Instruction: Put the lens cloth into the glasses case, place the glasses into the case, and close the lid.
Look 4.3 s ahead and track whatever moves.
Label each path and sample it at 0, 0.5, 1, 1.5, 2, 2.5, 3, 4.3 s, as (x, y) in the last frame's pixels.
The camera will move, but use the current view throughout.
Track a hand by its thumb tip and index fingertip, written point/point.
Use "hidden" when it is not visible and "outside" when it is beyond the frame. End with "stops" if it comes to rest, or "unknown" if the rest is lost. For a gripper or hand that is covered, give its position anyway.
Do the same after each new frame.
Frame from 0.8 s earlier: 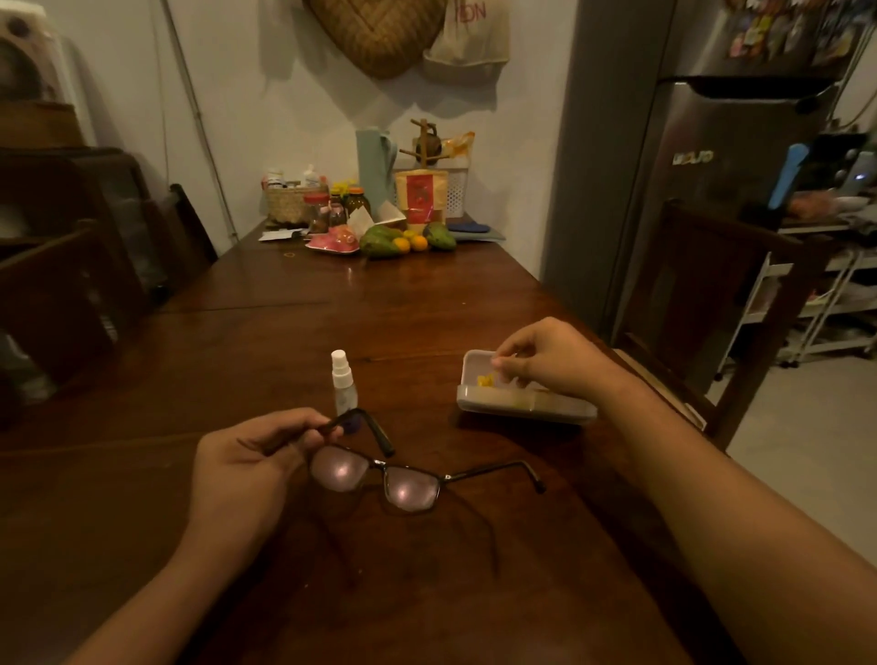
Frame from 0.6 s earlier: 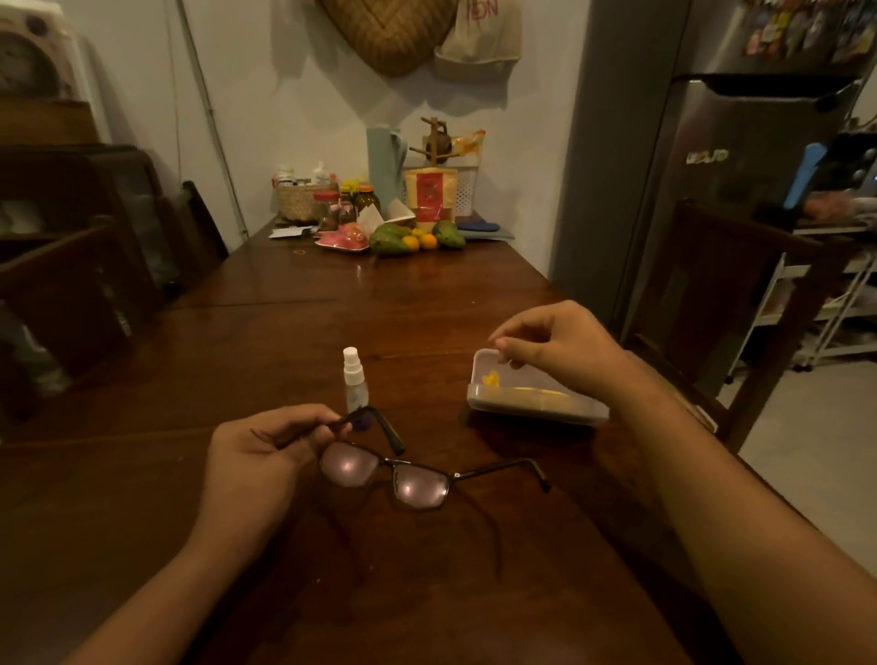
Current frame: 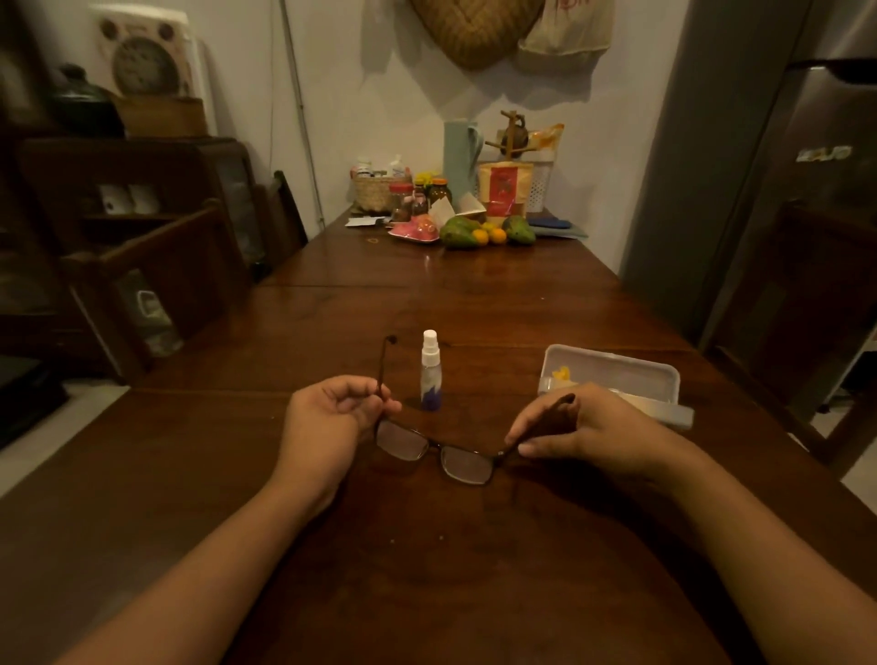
black-framed eyeglasses: (436, 447) (441, 436) (453, 441) (457, 426) (449, 425) (476, 390) (564, 339) (604, 414)
translucent plastic glasses case: (614, 391) (614, 391) (614, 391) (614, 391) (614, 391) (614, 391) (614, 391) (627, 408)
left hand: (369, 402)/(383, 391) (372, 401)/(382, 390) (385, 405)/(396, 388) (383, 395)/(391, 373) (396, 422)/(421, 409) (419, 442)/(451, 414) (508, 413)/(526, 410) (558, 420)/(563, 408)
right hand: (521, 445)/(508, 432) (505, 413)/(503, 399) (496, 431)/(480, 416) (492, 404)/(477, 395) (509, 384)/(490, 367) (477, 406)/(495, 342) (556, 343)/(560, 303) (601, 417)/(578, 396)

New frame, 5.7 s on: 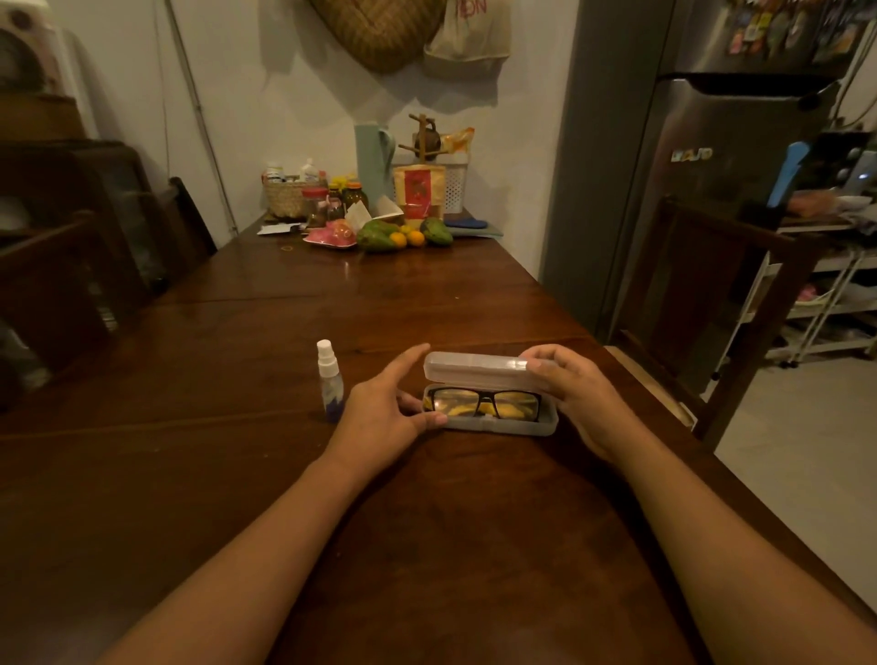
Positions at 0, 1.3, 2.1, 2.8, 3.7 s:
translucent plastic glasses case: (491, 398) (461, 394) (461, 396) (458, 383) (449, 370)
left hand: (447, 422)/(425, 339) (429, 381)/(425, 391) (413, 406)/(428, 390) (401, 394)/(417, 363) (404, 409)/(419, 351)
right hand: (524, 360)/(515, 362) (492, 397)/(486, 390) (499, 397)/(494, 401) (499, 390)/(491, 390) (483, 402)/(476, 358)

